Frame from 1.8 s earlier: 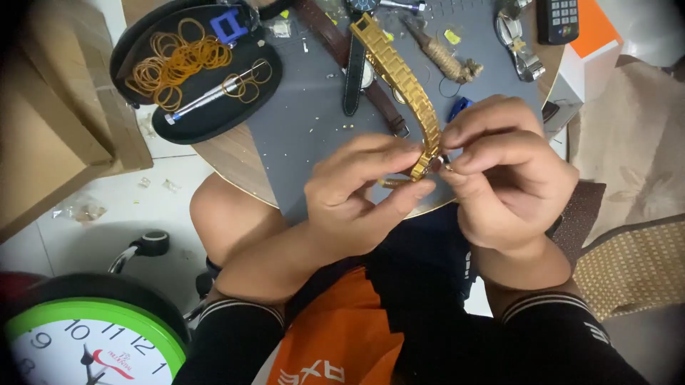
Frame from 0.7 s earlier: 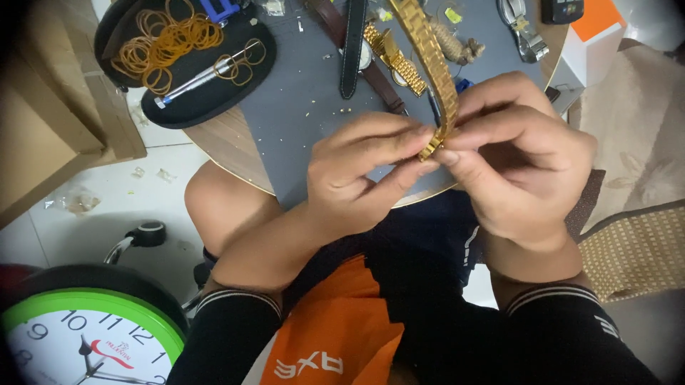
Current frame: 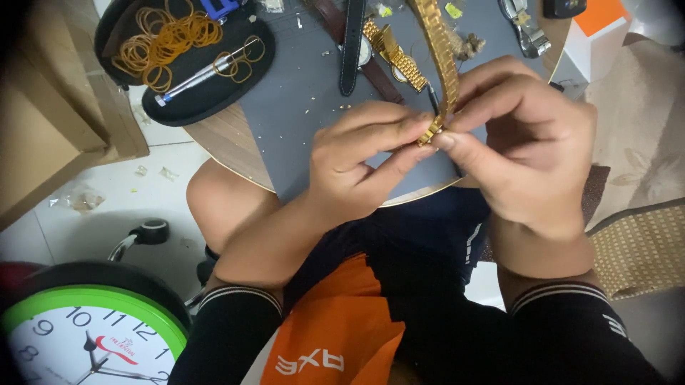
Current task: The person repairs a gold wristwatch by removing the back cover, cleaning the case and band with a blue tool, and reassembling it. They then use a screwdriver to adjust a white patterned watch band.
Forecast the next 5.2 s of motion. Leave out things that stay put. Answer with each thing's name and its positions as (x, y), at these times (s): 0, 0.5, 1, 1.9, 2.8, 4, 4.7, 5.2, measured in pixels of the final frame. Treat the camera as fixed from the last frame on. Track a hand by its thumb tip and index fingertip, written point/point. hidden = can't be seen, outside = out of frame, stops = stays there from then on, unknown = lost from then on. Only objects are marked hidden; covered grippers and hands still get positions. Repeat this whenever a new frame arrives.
gold wristwatch: (433, 128) (437, 134) (422, 115) (419, 112) (418, 115) (421, 97) (421, 102) (420, 104)
left hand: (428, 150)/(427, 123) (427, 157)/(431, 127) (411, 137)/(417, 109) (407, 126)/(411, 105) (407, 119)/(417, 105) (418, 120)/(423, 81) (415, 119)/(424, 88) (413, 119)/(423, 88)
right hand: (435, 139)/(458, 129) (442, 147)/(449, 124) (423, 128)/(440, 119) (415, 126)/(436, 121) (409, 131)/(428, 119) (427, 101)/(438, 91) (434, 101)/(438, 95) (433, 104)/(436, 102)

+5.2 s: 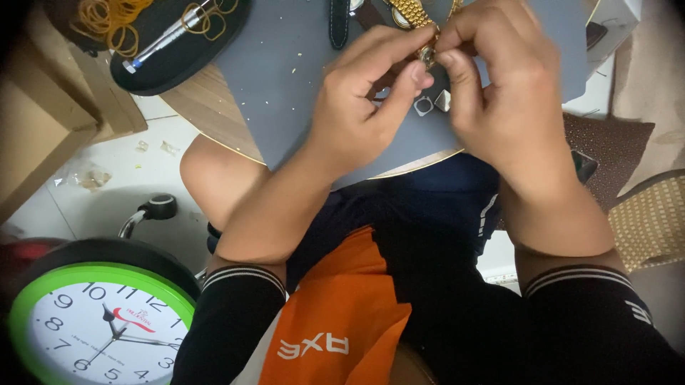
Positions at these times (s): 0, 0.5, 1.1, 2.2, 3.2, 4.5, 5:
gold wristwatch: (429, 53) (428, 52) (424, 54) (435, 58) (394, 47) (405, 102) (386, 110)
left hand: (421, 73)/(432, 32) (420, 70)/(428, 34) (413, 72)/(424, 34) (423, 77)/(440, 38) (384, 48)/(392, 26) (399, 119)/(408, 77) (382, 135)/(378, 92)
right hand: (445, 54)/(448, 51) (438, 53)/(448, 45) (435, 51)/(443, 48) (445, 60)/(462, 3) (487, 66)/(521, 19) (459, 84)/(483, 47) (457, 129)/(470, 99)

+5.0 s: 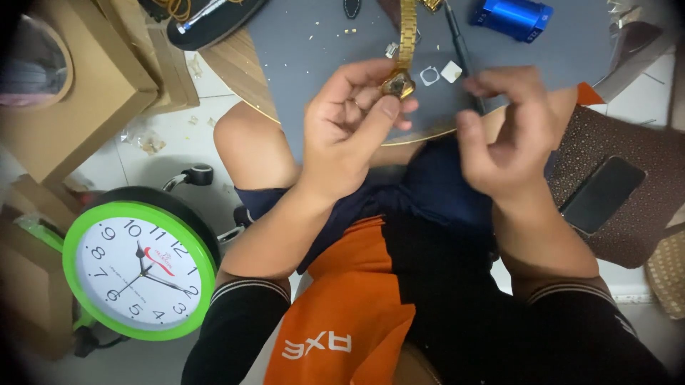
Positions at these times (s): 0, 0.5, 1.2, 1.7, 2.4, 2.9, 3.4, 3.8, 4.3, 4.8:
gold wristwatch: (399, 84) (359, 87) (373, 94) (374, 90) (392, 99) (396, 99) (396, 98) (399, 98) (393, 102) (391, 109)
white plastic spacer ring: (429, 76) (429, 76) (416, 81) (409, 98) (412, 101) (384, 101) (387, 98) (392, 98) (385, 100) (382, 107)
left hand: (393, 107)/(393, 67) (329, 117)/(349, 75) (348, 131)/(364, 80) (356, 125)/(363, 78) (373, 136)/(382, 83) (383, 141)/(384, 86) (385, 144)/(384, 87) (391, 146)/(386, 88) (382, 128)/(383, 85) (387, 127)/(387, 96)
right hand: (467, 112)/(479, 81) (455, 83)/(448, 50) (430, 84)/(411, 60) (431, 94)/(431, 73) (435, 95)/(426, 96) (400, 109)/(398, 104) (398, 112)/(397, 101) (403, 114)/(399, 101) (407, 116)/(413, 96) (404, 114)/(404, 96)

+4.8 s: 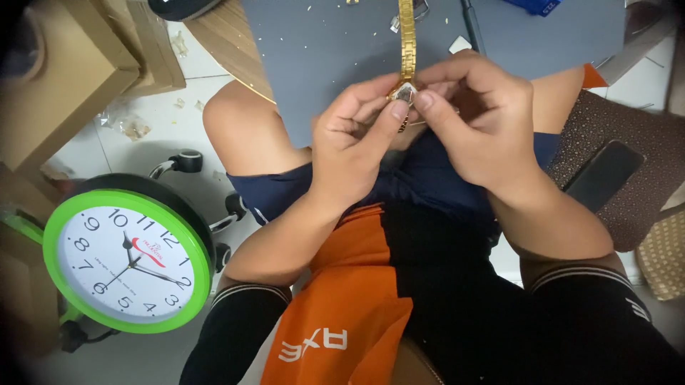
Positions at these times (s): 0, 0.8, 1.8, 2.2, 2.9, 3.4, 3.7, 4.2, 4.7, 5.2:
gold wristwatch: (405, 94) (361, 72) (399, 73) (409, 82) (411, 84) (412, 89) (416, 92) (418, 89) (410, 100) (414, 111)
silver watch back cover: (460, 45) (460, 45) (425, 73) (412, 82) (479, 78) (434, 91) (420, 94) (420, 90) (413, 102) (415, 114)
left hand: (400, 115)/(401, 79) (355, 80)/(354, 56) (380, 102)/(388, 61) (396, 119)/(403, 72) (388, 120)/(397, 71) (388, 129)/(398, 74) (395, 132)/(404, 78) (403, 135)/(405, 78) (395, 113)/(401, 88) (406, 121)/(406, 100)
right hand: (419, 100)/(420, 80) (501, 42)/(499, 29) (444, 56)/(444, 39) (415, 96)/(417, 87) (506, 86)/(497, 47) (427, 107)/(477, 89) (413, 104)/(456, 78) (413, 96)/(453, 72) (407, 108)/(422, 86) (418, 118)/(424, 105)

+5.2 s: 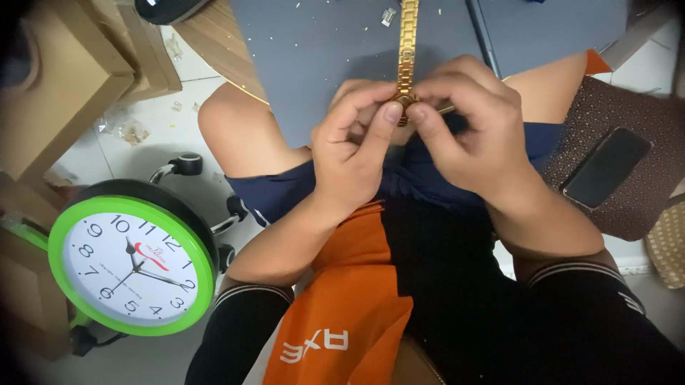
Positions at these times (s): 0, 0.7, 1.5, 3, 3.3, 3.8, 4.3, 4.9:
gold wristwatch: (405, 103) (410, 113) (418, 136) (415, 119) (403, 127) (411, 123) (425, 118) (416, 133)
silver watch back cover: (406, 105) hidden hidden hidden (405, 133) (412, 129) (427, 123) hidden
left hand: (396, 113)/(395, 91) (401, 121)/(402, 105) (407, 140)/(412, 123) (410, 125)/(415, 109) (393, 123)/(408, 115) (400, 118)/(417, 113) (423, 144)/(417, 100) (409, 137)/(408, 117)
right hand: (409, 110)/(414, 95) (411, 120)/(421, 117) (409, 143)/(420, 140) (414, 125)/(428, 126) (397, 142)/(412, 125) (409, 131)/(423, 125) (438, 127)/(443, 115) (416, 132)/(414, 117)

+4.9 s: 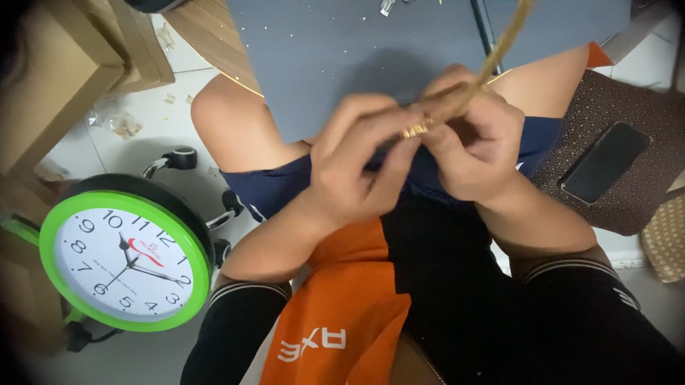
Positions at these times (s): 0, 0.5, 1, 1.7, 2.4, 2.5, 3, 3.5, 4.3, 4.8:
gold wristwatch: (420, 127) (375, 73) (370, 72) (369, 74) (370, 74) (365, 76) stops
blue cylindrical tool: hidden hidden hidden (422, 74) (396, 85) (393, 78) (404, 74) (384, 71) (380, 70) (387, 71)
left hand: (412, 132)/(413, 110) (369, 74)/(372, 75) (365, 72)/(366, 58) (361, 97)/(360, 66) (359, 101)/(361, 66) (358, 101)/(360, 70) (355, 101)/(358, 71) (353, 105)/(339, 60) (336, 98)/(322, 60) (336, 98)/(323, 62)
right hand: (419, 127)/(417, 111) (453, 59)/(486, 3) outside (408, 89)/(433, 39) (391, 87)/(402, 52) (390, 85)/(394, 49) (393, 81)/(399, 46) (379, 82)/(382, 42) (376, 84)/(377, 38) (386, 75)/(392, 34)

